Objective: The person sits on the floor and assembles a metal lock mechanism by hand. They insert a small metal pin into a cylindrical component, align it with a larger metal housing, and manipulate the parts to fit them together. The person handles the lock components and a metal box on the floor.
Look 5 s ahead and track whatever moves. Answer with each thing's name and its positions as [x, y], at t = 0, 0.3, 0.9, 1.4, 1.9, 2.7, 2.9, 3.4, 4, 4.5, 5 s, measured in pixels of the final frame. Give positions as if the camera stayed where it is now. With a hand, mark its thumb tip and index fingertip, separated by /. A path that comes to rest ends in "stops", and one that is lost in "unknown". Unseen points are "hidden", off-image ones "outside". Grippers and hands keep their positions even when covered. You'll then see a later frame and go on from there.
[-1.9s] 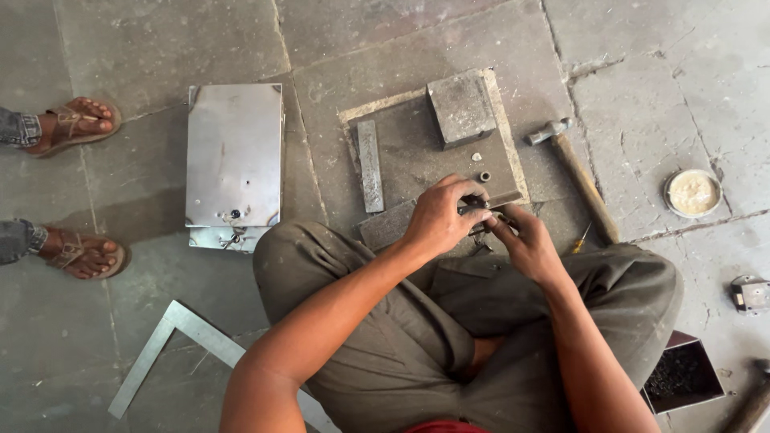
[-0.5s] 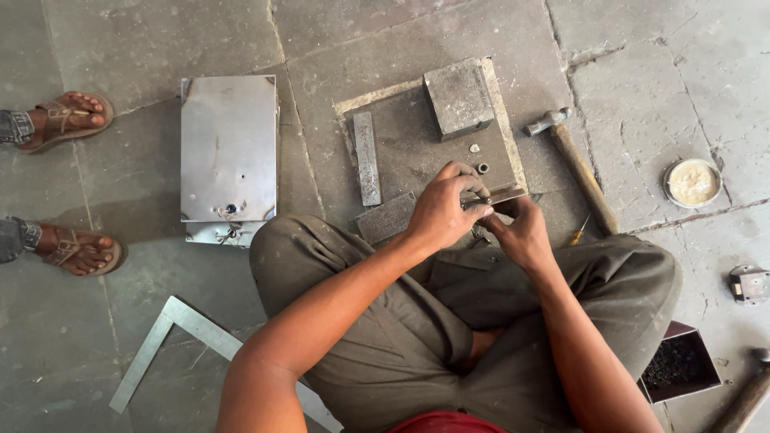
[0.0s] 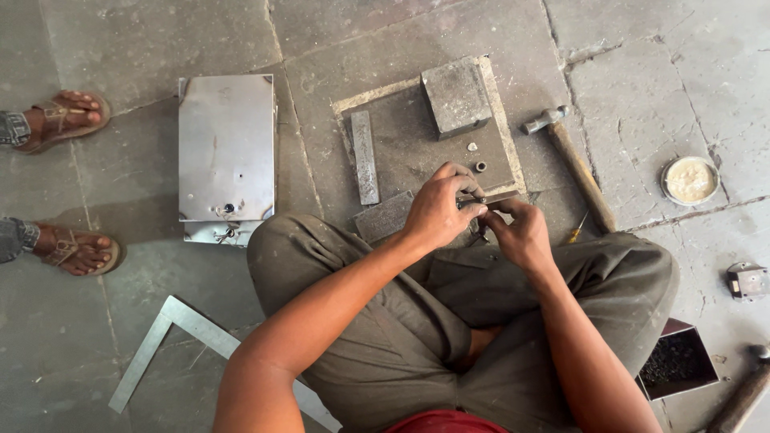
ball-peen hammer with light wooden handle: [573, 164] [573, 164] [573, 164] [573, 164] [573, 164] [573, 164] [573, 164] [573, 164] [573, 164] [573, 164] [597, 150]
small metal lock mechanism: [469, 198] [450, 177] [451, 195] [450, 205] [461, 187] [496, 248] [488, 237] [479, 240] [482, 233] [584, 154] hidden
T-handled metal tap wrench: [488, 223] [512, 219] [553, 209] stops
dark steel punch rod: hidden [467, 205] [473, 200] [473, 210] [493, 205] [510, 232] [498, 249] [492, 248] [484, 248] [588, 146] hidden
left hand: [483, 212]/[477, 198] [465, 184]/[463, 177] [445, 207]/[443, 178] [437, 216]/[438, 204] [465, 201]/[461, 190] [512, 256]/[503, 254] [508, 253]/[499, 250] [489, 244]/[484, 239] [473, 181]/[479, 200] [202, 121]/[190, 121] [248, 178]/[216, 175]
right hand: [478, 215]/[485, 208] [507, 203]/[523, 201] [490, 206]/[489, 197] [484, 208]/[485, 196] [514, 198]/[518, 193] [501, 193]/[498, 198] [490, 204]/[484, 211] [484, 210]/[490, 205] [473, 215]/[468, 205] [553, 159]/[564, 154] [580, 163]/[606, 156]

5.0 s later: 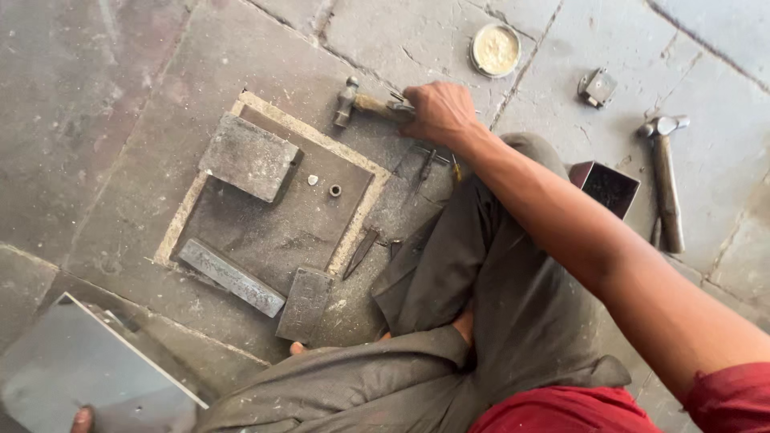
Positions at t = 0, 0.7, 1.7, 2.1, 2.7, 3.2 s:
grey sheet-metal box: [96, 379] [190, 331] outside outside [336, 309] [331, 87]
ball-peen hammer with light wooden handle: [403, 115] [443, 49] [493, 277] [545, 331] [652, 358] [574, 172]
left hand: [129, 390]/[98, 410] [201, 354]/[174, 365] outside outside [369, 375]/[316, 355] [341, 126]/[303, 106]
right hand: [403, 130]/[417, 108] [439, 57]/[454, 52] [474, 286]/[465, 276] [529, 336]/[527, 297] [625, 335]/[646, 334] [547, 146]/[570, 156]

